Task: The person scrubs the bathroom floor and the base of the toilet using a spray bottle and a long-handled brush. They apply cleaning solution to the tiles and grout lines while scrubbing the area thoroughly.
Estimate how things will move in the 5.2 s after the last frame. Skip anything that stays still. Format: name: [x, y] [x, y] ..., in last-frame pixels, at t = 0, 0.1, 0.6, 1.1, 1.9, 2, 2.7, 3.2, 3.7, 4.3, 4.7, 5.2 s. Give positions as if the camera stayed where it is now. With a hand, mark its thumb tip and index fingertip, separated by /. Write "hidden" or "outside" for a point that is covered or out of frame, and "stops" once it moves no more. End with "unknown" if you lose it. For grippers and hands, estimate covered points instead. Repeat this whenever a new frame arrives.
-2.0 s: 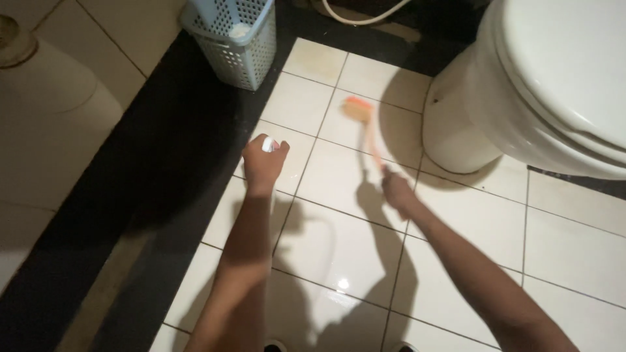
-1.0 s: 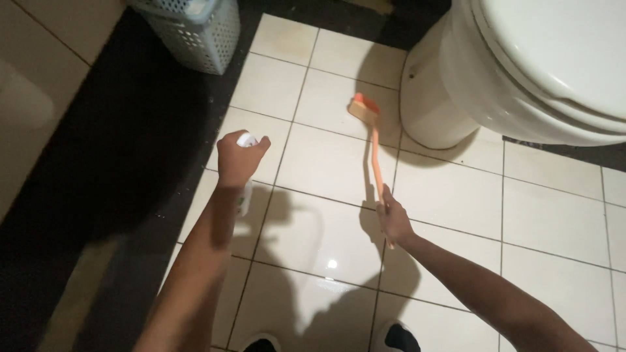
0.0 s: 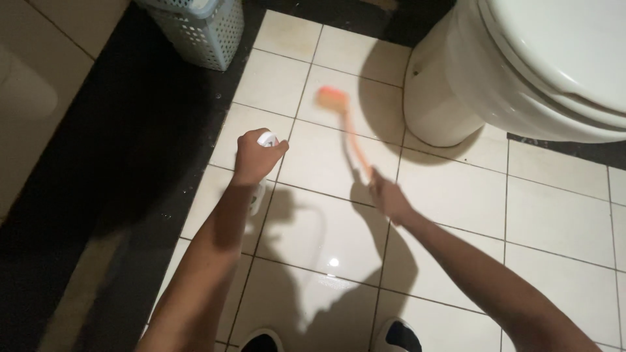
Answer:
white spray bottle: [262, 166] [266, 167] [283, 156] [223, 173] [171, 183] [178, 178] [202, 160] [207, 154] [215, 152] [219, 149] [226, 148] [216, 164]
orange long-handled scrub brush: [355, 148] [331, 172] [380, 182] [322, 137] [343, 126] [345, 127] [341, 105] [286, 145] [288, 161] [294, 138] [278, 146] [305, 168]
left hand: [282, 146]/[276, 153] [286, 148]/[281, 154] [299, 157]/[293, 160] [240, 148]/[234, 151] [184, 159]/[179, 162] [187, 158]/[187, 165] [216, 158]/[211, 163] [220, 153]/[217, 154] [228, 152]/[225, 157] [233, 148]/[230, 154] [237, 148]/[233, 152] [233, 155]/[228, 160]
right hand: [371, 188]/[371, 171] [369, 211]/[363, 191] [400, 238]/[400, 214] [347, 167]/[346, 157] [382, 147]/[381, 146] [383, 148]/[381, 145] [355, 136]/[358, 133] [329, 170]/[324, 157] [333, 193]/[326, 174] [334, 172]/[327, 155] [320, 178]/[313, 160] [356, 184]/[354, 176]

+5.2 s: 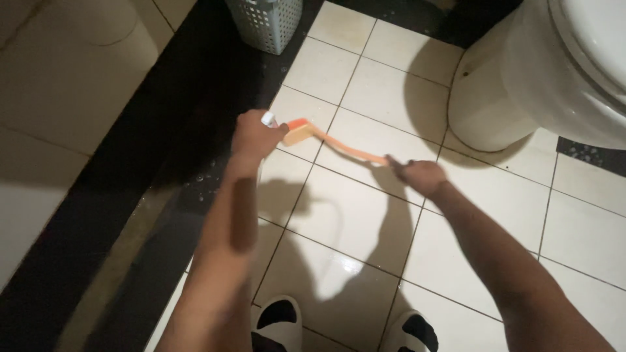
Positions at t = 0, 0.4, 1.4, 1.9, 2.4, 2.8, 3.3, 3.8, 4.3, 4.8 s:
white spray bottle: [265, 135] [270, 133] [217, 155] [210, 156] [211, 158] [238, 145] [261, 133] [234, 160] [266, 155] [332, 147]
orange long-handled scrub brush: [345, 150] [378, 125] [280, 168] [282, 118] [245, 132] [332, 120] [353, 153] [392, 121] [351, 180] [387, 175]
left hand: [281, 128]/[276, 133] [284, 123]/[279, 130] [229, 140]/[227, 146] [221, 141]/[221, 150] [226, 143]/[222, 151] [248, 138]/[246, 144] [274, 136]/[269, 142] [247, 144]/[245, 151] [284, 147]/[277, 155] [340, 154]/[334, 158]
right hand: [393, 170]/[392, 164] [404, 161]/[407, 148] [335, 185]/[332, 180] [311, 165]/[307, 143] [287, 167]/[278, 148] [361, 164]/[361, 155] [408, 185]/[396, 165] [413, 163]/[417, 145] [407, 206]/[394, 187] [396, 233]/[401, 203]

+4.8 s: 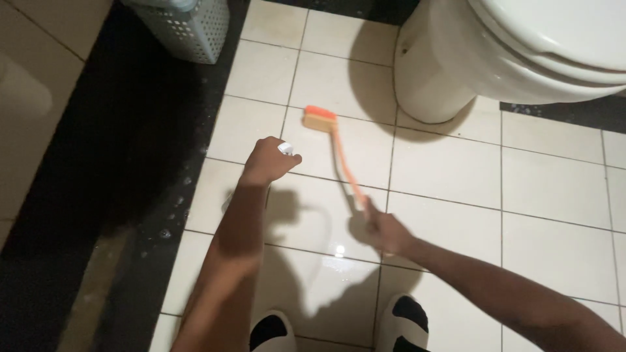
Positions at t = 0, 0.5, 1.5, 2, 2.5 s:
white spray bottle: [284, 153] [279, 149] [269, 166] [274, 160] [245, 159]
orange long-handled scrub brush: [345, 168] [327, 125] [349, 123] [372, 109] [349, 121]
left hand: [293, 158]/[288, 162] [290, 151]/[284, 158] [282, 156]/[277, 161] [287, 156]/[282, 162] [261, 154]/[256, 163]
right hand: [365, 223]/[364, 192] [356, 147]/[343, 132] [387, 77]/[368, 100] [402, 66]/[401, 73] [388, 81]/[384, 93]

